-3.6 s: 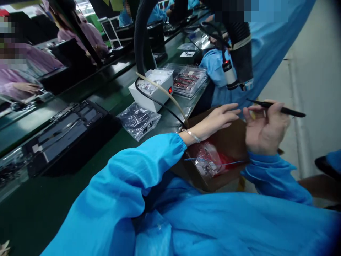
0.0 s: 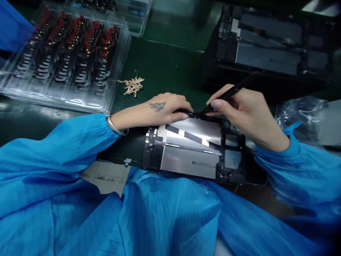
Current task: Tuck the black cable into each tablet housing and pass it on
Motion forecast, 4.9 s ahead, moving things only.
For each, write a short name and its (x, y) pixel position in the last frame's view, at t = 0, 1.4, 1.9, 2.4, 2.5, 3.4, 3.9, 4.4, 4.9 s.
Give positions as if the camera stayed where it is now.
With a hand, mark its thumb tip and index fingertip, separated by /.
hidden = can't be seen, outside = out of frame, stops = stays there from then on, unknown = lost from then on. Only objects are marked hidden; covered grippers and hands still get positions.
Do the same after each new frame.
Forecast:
black tweezers: (229, 93) hidden hidden (241, 96) (228, 96) (230, 110) (223, 106) (224, 108) (241, 101)
black tablet housing: (194, 147) (210, 164) stops
black flex cable: hidden hidden hidden hidden hidden (205, 134) (199, 107) (202, 116) (201, 123)
left hand: (185, 116)/(193, 114) (96, 23)/(103, 25) (104, 46)/(106, 46) (159, 60)/(167, 65) (206, 128)/(205, 121) (208, 111)/(194, 116) (119, 75)/(122, 81) (212, 101)/(200, 112) (216, 111)/(199, 119)

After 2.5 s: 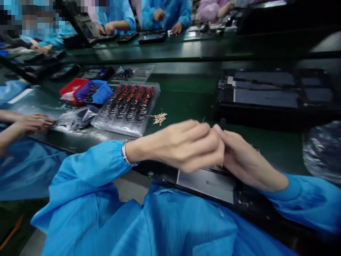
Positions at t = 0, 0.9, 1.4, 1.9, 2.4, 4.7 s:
black tweezers: (222, 127) (231, 136) (227, 133) (227, 134) (238, 129) (306, 168)
black tablet housing: (216, 178) (216, 178) (216, 178) (216, 178) (216, 178) (210, 171)
black flex cable: hidden (213, 153) (208, 133) (210, 140) (210, 145) (241, 163)
left hand: (207, 146)/(210, 143) (211, 136)/(204, 139) (154, 113)/(154, 116) (214, 129)/(209, 137) (220, 136)/(209, 142) (171, 175)/(174, 166)
right hand: (215, 127)/(211, 141) (212, 138)/(207, 140) (206, 138)/(208, 139) (208, 136)/(208, 137) (217, 125)/(217, 132) (262, 158)/(264, 164)

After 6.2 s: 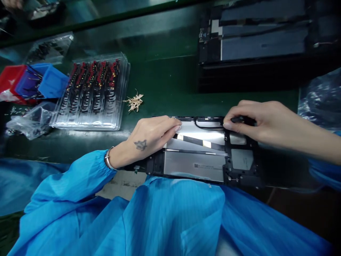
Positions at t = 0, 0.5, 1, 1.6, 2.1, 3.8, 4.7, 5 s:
black tweezers: (242, 119) (244, 115) (242, 116) (243, 117) (240, 120) (225, 196) hidden outside
black flex cable: (209, 127) (208, 125) (209, 125) (209, 125) (210, 125) (216, 123) hidden hidden
left hand: (177, 128)/(179, 127) (185, 125)/(189, 122) (186, 128)/(192, 126) (187, 128)/(190, 126) (188, 130)/(198, 124) (206, 116)/(201, 121) (229, 72)/(213, 84) unknown
right hand: (221, 126)/(222, 124) (225, 120)/(226, 120) (225, 120)/(226, 120) (222, 122)/(225, 123) (222, 124)/(226, 126) (223, 213)/(196, 160) (305, 153)/outside (330, 130)/(330, 108)

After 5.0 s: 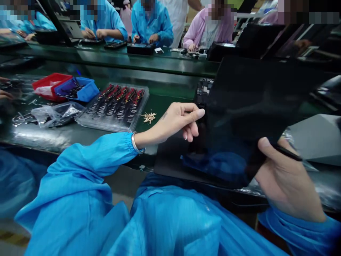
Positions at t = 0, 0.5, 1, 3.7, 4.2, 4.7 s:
black tweezers: (285, 151) (263, 150) (280, 137) (331, 128) outside (329, 169)
black tablet housing: (245, 121) (225, 133) (194, 127) (205, 85) stops
black tablet housing: (204, 87) (204, 87) (204, 87) (241, 87) (214, 123) (192, 153)
left hand: (220, 109)/(197, 122) (205, 113)/(190, 127) unknown
right hand: (256, 136)/(256, 129) (241, 138)/(236, 132) (232, 152)/(235, 133) (337, 115)/(330, 99) (330, 175)/(334, 172) (309, 159)/(305, 160)

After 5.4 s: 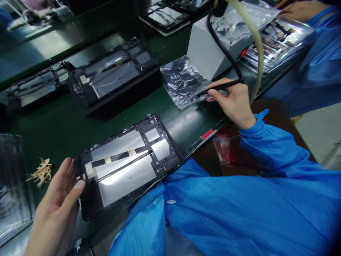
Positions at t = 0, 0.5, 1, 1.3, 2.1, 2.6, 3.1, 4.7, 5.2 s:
black tweezers: (220, 87) (215, 89) (303, 117) outside (214, 125) (104, 122) (106, 122) hidden hidden
black tablet housing: (125, 165) (125, 165) (178, 173) (161, 168) (133, 161) (118, 177) (109, 182) (104, 196) (104, 196)
left hand: (88, 177)/(70, 158) (87, 178)/(70, 159) (194, 138)/(221, 134) (340, 112)/outside (110, 136)/(116, 132) (99, 159)/(107, 149) (97, 159)/(108, 150) outside outside
right hand: (206, 91)/(205, 88) (202, 93)/(201, 90) (268, 118)/(268, 114) outside unknown

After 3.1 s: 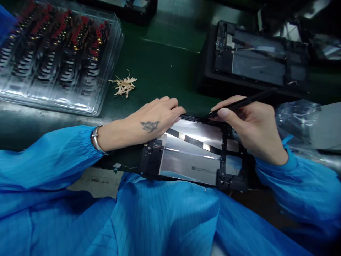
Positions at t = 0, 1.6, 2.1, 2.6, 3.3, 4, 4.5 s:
black tweezers: (242, 102) hidden hidden (227, 103) (235, 101) (219, 108) (222, 102)
black tablet housing: (194, 153) (202, 162) stops
black flex cable: hidden hidden hidden outside (205, 121) (192, 103) (195, 103)
tan adhesive backing strip: hidden hidden hidden hidden (206, 74) (158, 73) (149, 66)
left hand: (176, 117)/(180, 115) (79, 25)/(85, 27) (97, 37)/(100, 37) outside (207, 108)/(194, 103) (145, 74)/(143, 82) (136, 75)/(145, 72)

